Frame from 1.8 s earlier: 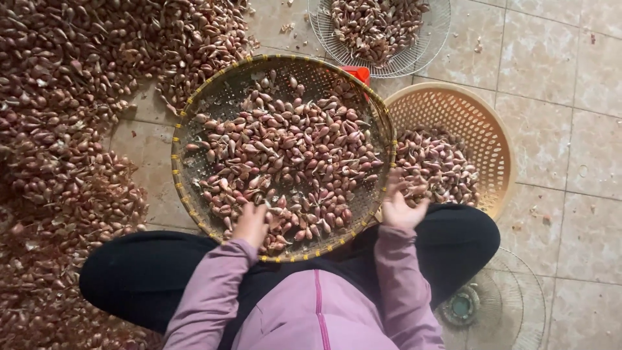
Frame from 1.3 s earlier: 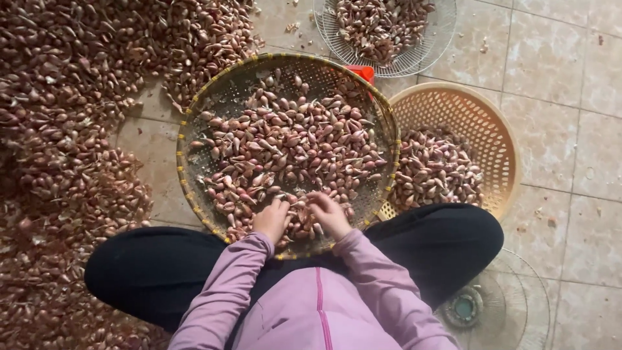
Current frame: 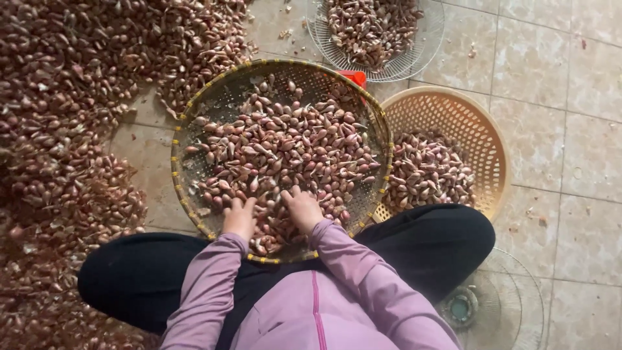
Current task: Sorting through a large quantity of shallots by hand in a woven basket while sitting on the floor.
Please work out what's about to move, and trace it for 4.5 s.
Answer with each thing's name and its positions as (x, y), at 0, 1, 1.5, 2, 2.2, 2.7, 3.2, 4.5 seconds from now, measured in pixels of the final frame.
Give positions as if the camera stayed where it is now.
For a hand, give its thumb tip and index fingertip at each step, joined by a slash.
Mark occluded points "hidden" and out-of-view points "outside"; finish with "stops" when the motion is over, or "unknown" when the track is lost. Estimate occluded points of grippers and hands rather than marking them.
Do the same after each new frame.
handful of shallots: hidden (331, 204) (320, 206) (315, 214) (315, 214) (333, 197) (342, 191) (320, 199)
left hand: (255, 221)/(253, 202) (298, 203)/(304, 195) (308, 197)/(311, 190) (305, 194)/(307, 196) (228, 156)/(225, 155) (307, 179)/(305, 154) (284, 203)/(284, 198) (286, 175)/(287, 159)
right hand: (288, 204)/(284, 197) (327, 197)/(321, 191) (316, 200)/(312, 187) (311, 208)/(307, 203) (312, 207)/(306, 202) (325, 192)/(327, 185) (336, 199)/(334, 180) (323, 204)/(304, 191)

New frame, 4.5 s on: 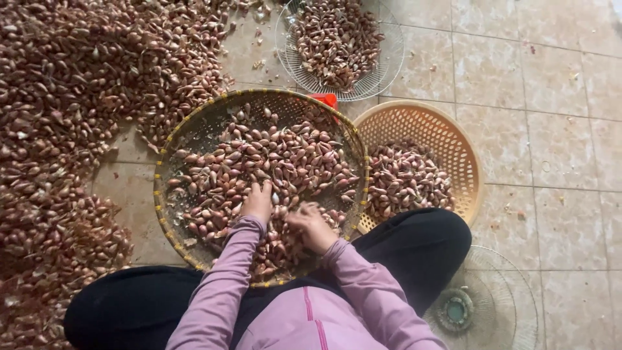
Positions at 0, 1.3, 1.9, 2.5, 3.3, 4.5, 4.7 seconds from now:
handful of shallots: (301, 222) (323, 156) (317, 208) (324, 216) (288, 208) (328, 200) (313, 210)
left hand: (268, 202)/(267, 186) (266, 197)/(261, 191) (293, 164)/(293, 154) (258, 198)/(270, 205) (260, 213)/(255, 201) (280, 210)/(277, 203) (274, 209)/(273, 206)
right hand: (305, 226)/(284, 215) (318, 170)/(317, 161) (317, 193)/(307, 191) (329, 197)/(320, 201) (283, 210)/(277, 201) (322, 200)/(319, 185) (306, 204)/(301, 197)

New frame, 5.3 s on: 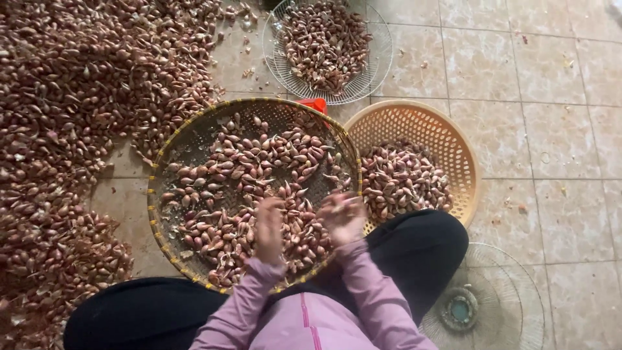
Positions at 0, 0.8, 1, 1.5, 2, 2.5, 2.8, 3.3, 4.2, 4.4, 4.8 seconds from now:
handful of shallots: hidden hidden hidden hidden hidden (288, 195) (274, 204) (255, 229) (309, 225) (311, 225) (328, 215)
left hand: (278, 208)/(286, 202) (260, 213)/(260, 204) (247, 198)/(253, 186) (256, 192)/(256, 187) (254, 197)/(246, 192) (230, 196)/(232, 190) (256, 199)/(252, 193) (199, 192)/(206, 199) (188, 172)/(201, 186) (199, 167)/(195, 167) (226, 210)/(223, 215)
right hand: (356, 196)/(353, 193) (279, 192)/(275, 187) (287, 191)/(283, 187) (275, 196)/(271, 191) (285, 193)/(283, 188) (283, 199)/(280, 191) (264, 208)/(265, 199) (247, 239)/(248, 230) (302, 226)/(300, 219) (305, 220)/(301, 214) (321, 210)/(325, 205)

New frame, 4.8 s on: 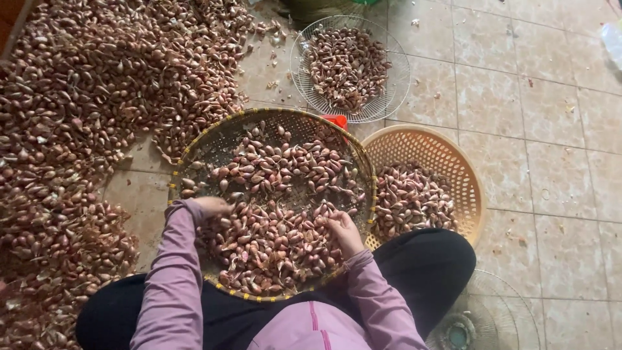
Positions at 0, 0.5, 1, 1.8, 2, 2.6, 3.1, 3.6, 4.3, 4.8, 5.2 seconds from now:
handful of shallots: (332, 227) (331, 231) (330, 236) (315, 174) (307, 193) (361, 197) hidden hidden hidden hidden hidden
left hand: (233, 214)/(228, 219) (255, 172)/(249, 172) (283, 154)/(277, 152) (257, 167)/(259, 164) (270, 171)/(268, 173) (269, 159)/(274, 150) (282, 142)/(274, 131) (239, 147)/(242, 140) (215, 191)/(222, 190) (251, 159)/(252, 149) (248, 169)/(246, 163)
right hand: (326, 221)/(330, 216) (332, 288)/(325, 284) (324, 233)/(320, 230) (311, 172)/(308, 164) (300, 192)/(304, 184) (381, 188)/(373, 192) (355, 178)/(347, 173) (303, 187)/(302, 164) (304, 158)/(300, 143) (304, 178)/(299, 165) (295, 179)/(290, 168)

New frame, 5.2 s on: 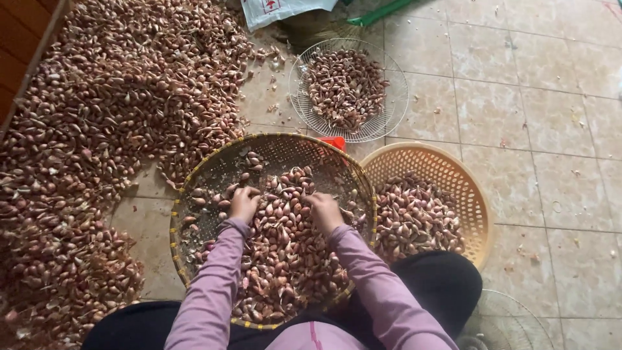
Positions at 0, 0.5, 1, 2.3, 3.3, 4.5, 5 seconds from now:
handful of shallots: (251, 200) (228, 227) (174, 249) hidden hidden hidden hidden
handful of shallots: hidden hidden hidden hidden (360, 258) (311, 223) (329, 271)
left hand: (261, 199)/(259, 193) (237, 217)/(233, 215) (155, 239)/(162, 239) (216, 211)/(214, 201) (290, 196)/(283, 189) (262, 220)/(264, 212) (259, 207)/(253, 202)
right hand: (310, 209)/(304, 199) (285, 219)/(287, 214) (333, 227)/(331, 220) (381, 238)/(372, 234) (359, 246)/(359, 240) (303, 228)/(304, 214) (329, 267)/(316, 263)

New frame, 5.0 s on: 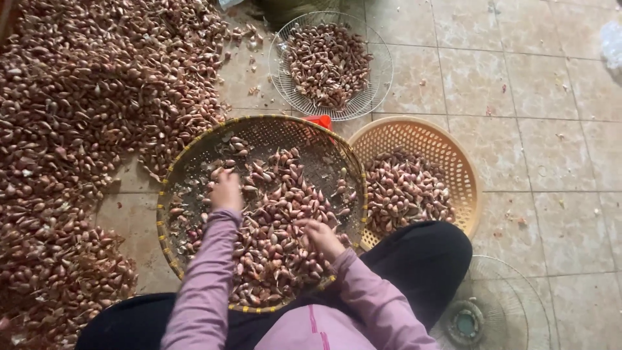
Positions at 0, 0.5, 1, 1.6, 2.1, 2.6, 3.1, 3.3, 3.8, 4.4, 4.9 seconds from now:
handful of shallots: (309, 234) (309, 239) (309, 244) (320, 235) (363, 203) hidden hidden hidden hidden hidden hidden
handful of shallots: hidden hidden hidden hidden hidden hidden hidden hidden (327, 215) (303, 234) (301, 235)
left hand: (239, 180)/(233, 177) (252, 204)/(252, 200) (265, 214)/(263, 209) (303, 230)/(310, 206) (285, 205)/(289, 192) (304, 254)/(306, 232) (237, 211)/(238, 205) (258, 191)/(264, 189) (278, 187)/(274, 181) (297, 221)/(298, 216) (296, 225)/(295, 217)
right hand: (309, 231)/(296, 228) (320, 288)/(319, 277) (302, 242)/(295, 239) (323, 212)/(320, 218) (368, 192)/(366, 188) (321, 206)/(322, 202) (319, 218)/(315, 204) (320, 221)/(314, 207) (322, 213)/(317, 206) (305, 221)/(298, 212) (307, 218)/(301, 220)

